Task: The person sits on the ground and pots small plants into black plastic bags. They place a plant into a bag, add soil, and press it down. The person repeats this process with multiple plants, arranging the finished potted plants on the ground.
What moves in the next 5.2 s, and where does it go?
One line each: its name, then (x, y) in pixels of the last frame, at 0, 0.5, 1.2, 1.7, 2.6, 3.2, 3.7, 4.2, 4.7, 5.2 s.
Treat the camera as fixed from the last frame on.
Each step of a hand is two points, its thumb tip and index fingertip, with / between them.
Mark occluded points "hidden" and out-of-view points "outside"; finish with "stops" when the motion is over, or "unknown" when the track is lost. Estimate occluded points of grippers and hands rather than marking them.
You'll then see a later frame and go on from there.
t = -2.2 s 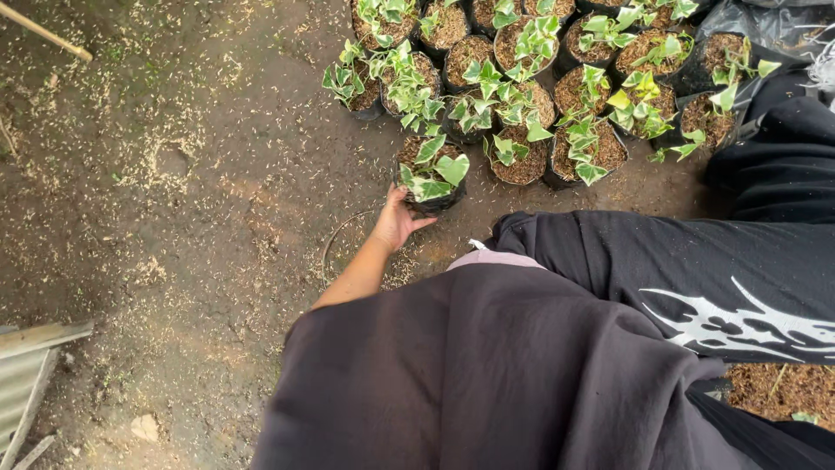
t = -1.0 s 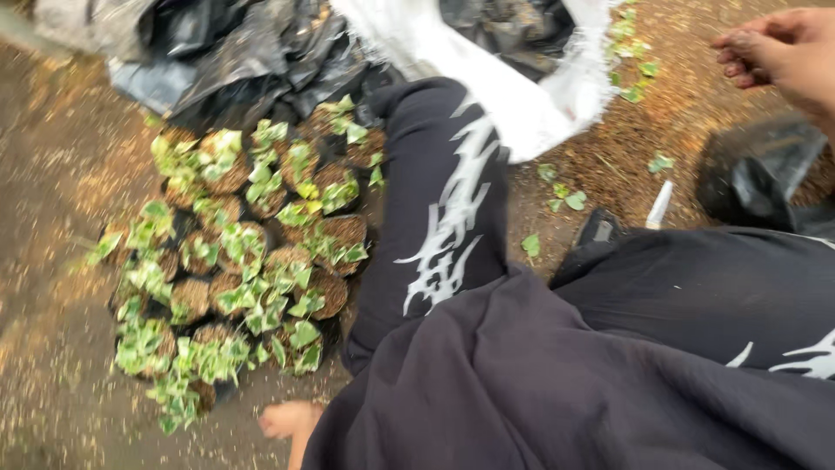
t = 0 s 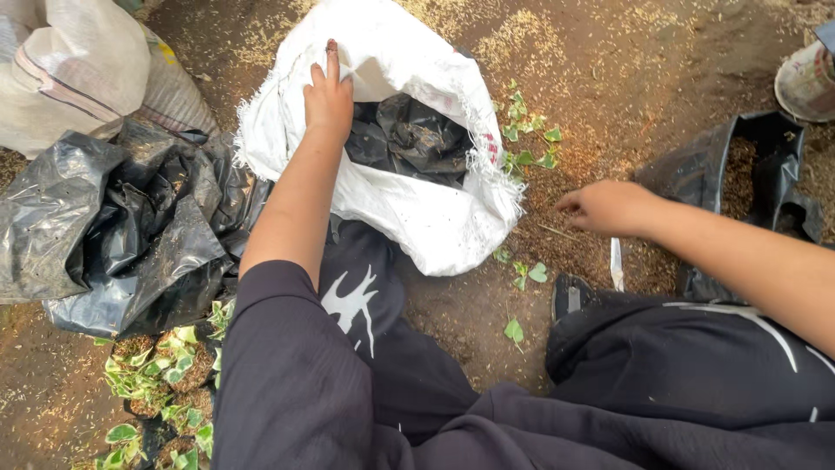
white woven sack with red lettering: (385, 137) (385, 122) (391, 115) (403, 76) (370, 53) (358, 35) (326, 14) outside (423, 160) (448, 156)
small black polybag: hidden hidden hidden hidden hidden hidden hidden hidden (503, 183) (661, 183)
left hand: (348, 91)/(350, 80) (371, 40)/outside (388, 70)/(428, 4) (405, 132)/(455, 62) (425, 130)/(468, 61) (425, 126)/(470, 55) (445, 130)/(482, 58) (425, 127)/(474, 56) (338, 142)/(346, 109) (495, 296)/(524, 253)
right hand: (568, 227)/(557, 206) (434, 132)/(424, 103) (450, 227)/(418, 214) (424, 134)/(422, 106) (423, 112)/(413, 94) (414, 113)/(407, 95) (412, 108)/(407, 91) (399, 111)/(394, 97) (507, 184)/(497, 145) (677, 153)/(668, 173)

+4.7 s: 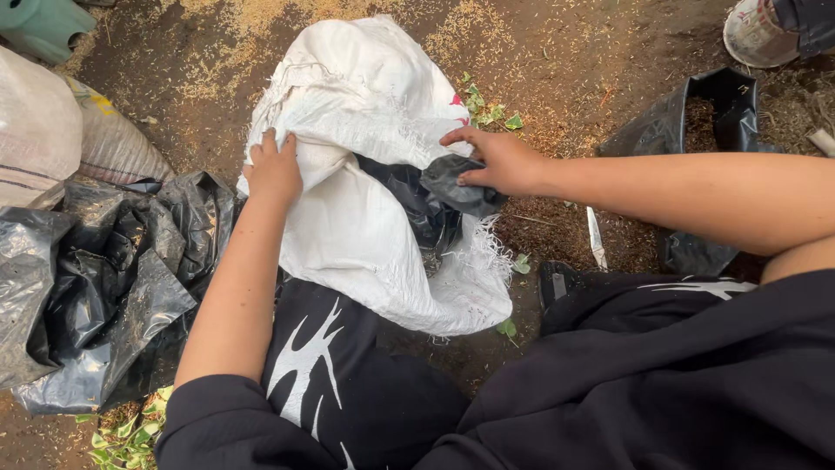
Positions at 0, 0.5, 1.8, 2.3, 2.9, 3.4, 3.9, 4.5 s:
white woven sack with red lettering: (372, 176) (412, 163) (353, 146) stops
small black polybag: (459, 184) (621, 155) (572, 207) (574, 217) (570, 240) (594, 236) (615, 224) (588, 231)
left hand: (287, 168)/(289, 133) (477, 295)/(500, 246) (580, 233)/(566, 216) (589, 232)/(564, 214) (562, 231)/(561, 224) (593, 249)/(591, 235) (562, 213)/(557, 207) (553, 209)/(563, 215)
right hand: (463, 185)/(446, 147) (631, 122)/(626, 143) (581, 225)/(565, 185) (589, 226)/(574, 189) (589, 246)/(582, 244) (584, 248)/(576, 246) (592, 226)/(583, 218) (591, 244)/(578, 220)

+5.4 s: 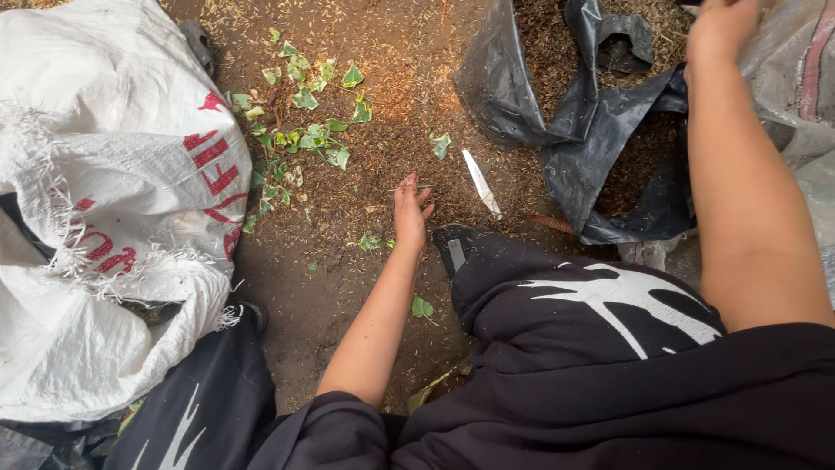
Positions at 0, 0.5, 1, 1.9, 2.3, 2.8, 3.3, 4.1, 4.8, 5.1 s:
small black polybag: (691, 7) (613, 41) (594, 20) (505, 122) (502, 119) (477, 150) (461, 166) stops
bunch of variegated ivy cuttings: (321, 136) (321, 136) (321, 136) (321, 136) (321, 136) (321, 136) (321, 136) (322, 123) (459, 127) (466, 129)
left hand: (409, 182)/(413, 175) (418, 190)/(429, 184) (464, 157)/(460, 136) (462, 137)/(457, 116) (454, 135)/(431, 115) (453, 155)/(446, 146) (419, 175)/(400, 165) (378, 115)/(381, 103) (440, 176)/(449, 164) (355, 134)/(351, 129)
right hand: (689, 1)/outside (621, 56)/(625, 0) outside (516, 143)/(486, 113) (510, 143)/(486, 114) (481, 161)/(466, 152) (493, 120)/(481, 108) (496, 120)/(489, 109) (488, 141)/(484, 140) (500, 144)/(491, 137)

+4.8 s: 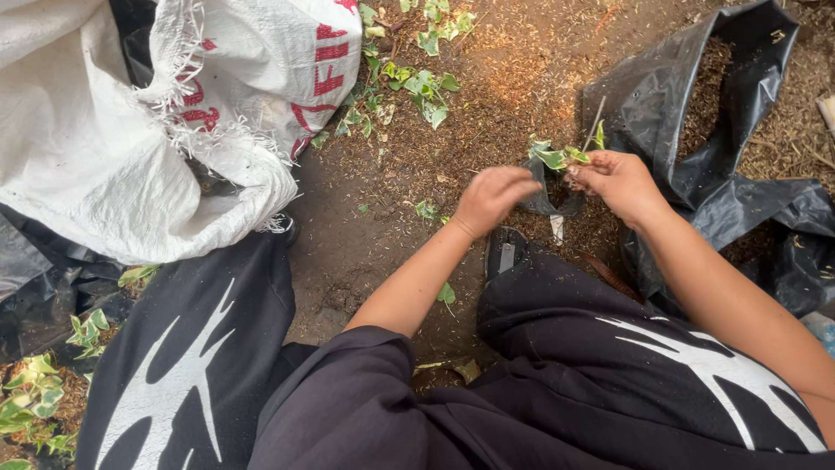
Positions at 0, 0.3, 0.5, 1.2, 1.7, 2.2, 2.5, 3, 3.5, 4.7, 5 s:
bunch of variegated ivy cuttings: (569, 153) (576, 158) (575, 155) (565, 129) (553, 149) (536, 120) (536, 114) (573, 114) (568, 130) (562, 114) (531, 108)
left hand: (517, 187)/(534, 181) (450, 109)/(448, 102) (448, 82)/(436, 89) (537, 160)/(530, 149) (528, 152)/(519, 143) (504, 130)/(499, 113) (511, 138)/(507, 122) (522, 143)/(518, 127) (538, 155)/(534, 139) (545, 160)/(540, 144) (528, 150)/(524, 138)
right hand: (574, 175)/(569, 172) (585, 184)/(578, 173) (584, 186)/(579, 172) (574, 167)/(579, 158) (570, 177)/(574, 166) (590, 172)/(587, 157) (607, 157)/(607, 144) (617, 139)/(618, 133) (578, 172)/(575, 159) (577, 155)/(575, 148) (595, 150)/(591, 145)

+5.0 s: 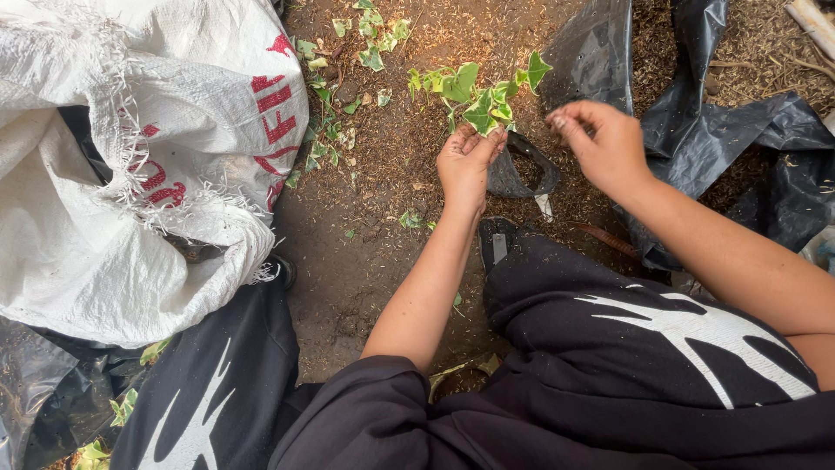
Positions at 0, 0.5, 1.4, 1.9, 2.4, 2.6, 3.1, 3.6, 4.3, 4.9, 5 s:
bunch of variegated ivy cuttings: (480, 95) (493, 92) (495, 99) (499, 98) (491, 92) (486, 88) (496, 104) (492, 106) (505, 110) (477, 101) (488, 107)
left hand: (496, 133)/(489, 122) (493, 133)/(486, 121) (514, 138)/(507, 127) (521, 142)/(511, 131) (501, 133)/(494, 122) (484, 130)/(480, 118) (502, 146)/(498, 134) (494, 156)/(489, 141) (510, 159)/(505, 145) (477, 140)/(470, 126) (477, 141)/(472, 125)
right hand: (558, 118)/(553, 113) (587, 89)/(584, 77) (530, 125)/(531, 117) (531, 127)/(534, 119) (555, 102)/(556, 93) (585, 90)/(588, 84) (585, 94)/(569, 88) (570, 100)/(557, 97) (561, 104)/(544, 96) (537, 217)/(560, 204) (535, 218)/(561, 200)

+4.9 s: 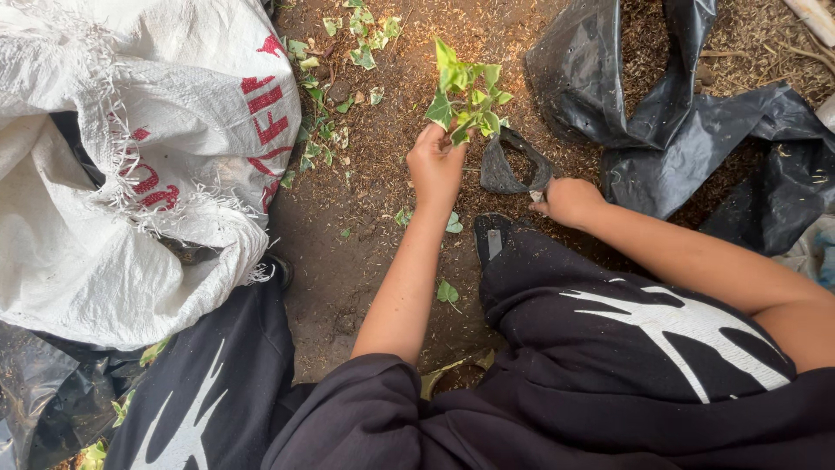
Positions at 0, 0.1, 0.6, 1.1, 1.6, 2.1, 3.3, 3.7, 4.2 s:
bunch of variegated ivy cuttings: (467, 95) (478, 101) (464, 103) (476, 106) (498, 108) (511, 106) (508, 87) (485, 81) (505, 90)
small knife: (536, 195) (538, 195) (551, 147) (572, 108) (529, 110) (529, 104) (589, 79) (555, 140) (573, 194)
left hand: (468, 135)/(461, 121) (469, 135)/(463, 120) (473, 143)/(468, 131) (481, 146)/(481, 138) (495, 155)/(493, 143) (512, 156)/(507, 142) (475, 128)/(470, 121) (478, 125)/(467, 109) (510, 140)/(496, 133)
right hand: (533, 211)/(555, 197) (531, 211)/(557, 194) (561, 176)/(551, 174) (567, 133)/(548, 126) (552, 127)/(540, 100) (556, 118)/(558, 100) (571, 84)/(554, 83) (568, 153)/(567, 130) (532, 137)/(523, 137)

